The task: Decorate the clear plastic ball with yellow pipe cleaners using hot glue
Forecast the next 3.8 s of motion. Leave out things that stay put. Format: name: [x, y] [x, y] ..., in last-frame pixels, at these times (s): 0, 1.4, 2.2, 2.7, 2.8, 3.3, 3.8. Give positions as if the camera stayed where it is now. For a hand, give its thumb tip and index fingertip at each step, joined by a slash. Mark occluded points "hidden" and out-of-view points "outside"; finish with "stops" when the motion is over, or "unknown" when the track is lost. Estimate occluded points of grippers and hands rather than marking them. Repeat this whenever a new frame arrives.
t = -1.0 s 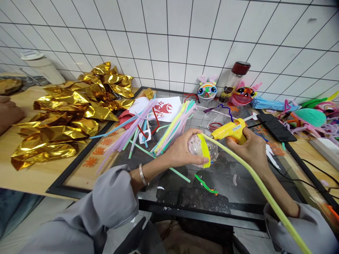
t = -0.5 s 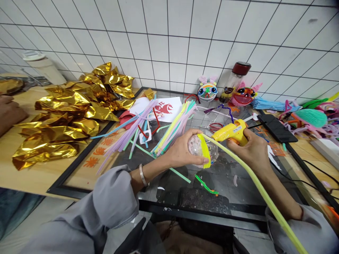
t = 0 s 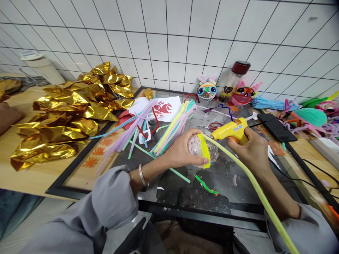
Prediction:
yellow hot glue gun: [233, 131] [233, 130] [233, 131] [237, 132] [235, 135] [231, 142] [230, 137]
long yellow pipe cleaner: [254, 182] [256, 183] [253, 186] [254, 187] [249, 187] [254, 186] [244, 188]
right hand: [230, 139]/[241, 141] [231, 139]/[242, 142] [231, 139]/[241, 142] [234, 139]/[241, 143] [233, 141]/[239, 145] [225, 142]/[229, 130] [223, 155]/[217, 154]

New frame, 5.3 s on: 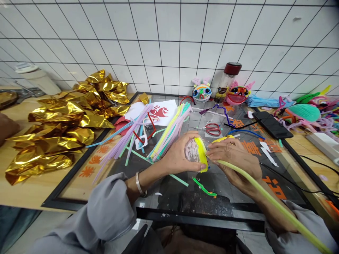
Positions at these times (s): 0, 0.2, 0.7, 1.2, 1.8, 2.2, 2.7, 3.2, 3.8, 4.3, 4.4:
long yellow pipe cleaner: [261, 189] [260, 190] [259, 190] [260, 190] [261, 191] [260, 192] [260, 192] [261, 192] [247, 193] [264, 190] [271, 189]
left hand: [205, 168]/[201, 139] [205, 168]/[201, 139] [206, 167]/[199, 136] [206, 168]/[202, 134] [205, 165]/[206, 142] [205, 165]/[206, 144] [206, 166]/[206, 144] [207, 177]/[207, 145] [204, 169]/[205, 140] [201, 169]/[203, 140] [202, 170]/[204, 141]
right hand: [214, 161]/[207, 162] [213, 161]/[208, 163] [213, 161]/[208, 161] [214, 161]/[208, 161] [214, 161]/[208, 160] [214, 160]/[208, 160] [214, 158]/[208, 158] [213, 159]/[207, 159] [212, 157]/[207, 153] stops

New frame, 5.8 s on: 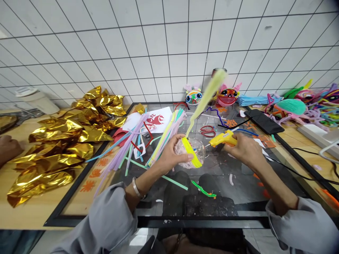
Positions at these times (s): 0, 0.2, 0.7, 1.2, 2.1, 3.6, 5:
yellow hot glue gun: [225, 139] [228, 131] [221, 134] [219, 135] stops
long yellow pipe cleaner: [204, 101] [190, 108] [255, 139] [254, 145] [253, 155] [254, 149] [255, 155]
left hand: [194, 157]/[186, 138] [194, 157]/[185, 139] [197, 163]/[191, 141] [199, 167]/[193, 143] stops
right hand: [225, 144]/[232, 141] [228, 138]/[234, 135] [216, 143]/[220, 143] [215, 143]/[222, 145] [217, 144]/[224, 147] [216, 142]/[224, 147] [216, 144]/[222, 148]

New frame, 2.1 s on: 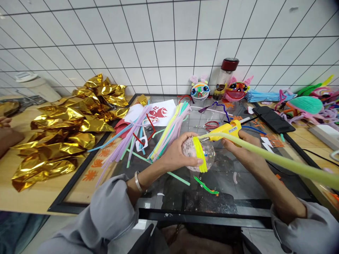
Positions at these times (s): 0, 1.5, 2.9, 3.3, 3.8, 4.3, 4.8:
long yellow pipe cleaner: [265, 155] [267, 148] [267, 155] [267, 151] [272, 160] stops

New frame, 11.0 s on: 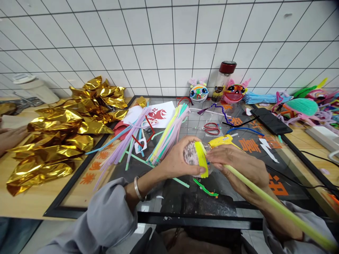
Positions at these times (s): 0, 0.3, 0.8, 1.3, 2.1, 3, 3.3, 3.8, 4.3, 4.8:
long yellow pipe cleaner: [262, 193] [256, 199] [250, 196] [249, 201] [244, 201] [241, 203] [239, 202] [243, 201] [230, 205] [223, 204]
left hand: [205, 171]/[200, 143] [205, 171]/[201, 144] [205, 172]/[201, 144] [205, 173]/[203, 146] [207, 174]/[203, 147] [205, 172]/[205, 152] stops
right hand: [216, 165]/[208, 165] [215, 167]/[208, 169] [215, 168]/[206, 169] [214, 170]/[206, 170] [212, 171]/[207, 170] [213, 172]/[207, 172] [213, 172]/[208, 172] [217, 172]/[209, 172] [211, 175]/[207, 174] [210, 178]/[204, 176]

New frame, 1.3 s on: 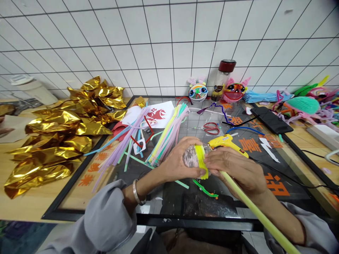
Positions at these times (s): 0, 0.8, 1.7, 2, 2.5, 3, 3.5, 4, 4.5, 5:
clear plastic ball with yellow band: [197, 159] [197, 160] [197, 161] [198, 161] [197, 161] [197, 160] [196, 159] [197, 161] [194, 152] [193, 151]
long yellow pipe cleaner: [249, 203] [244, 203] [241, 205] [239, 204] [243, 203] [230, 207] [222, 206] [217, 206] [206, 193] [166, 113]
left hand: [205, 174]/[202, 146] [206, 175]/[203, 147] [205, 173]/[204, 152] [203, 172]/[204, 152] [202, 172]/[204, 153] [202, 174]/[204, 153] [200, 176]/[205, 155] [203, 188]/[206, 154] [202, 171]/[193, 140] [197, 157]/[188, 136]
right hand: [214, 172]/[205, 172] [211, 172]/[206, 172] [212, 173]/[207, 173] [213, 173]/[207, 173] [216, 173]/[209, 173] [210, 176]/[206, 175] [210, 179]/[204, 177] [210, 179]/[203, 175] [215, 163]/[210, 151] [218, 135]/[216, 133]

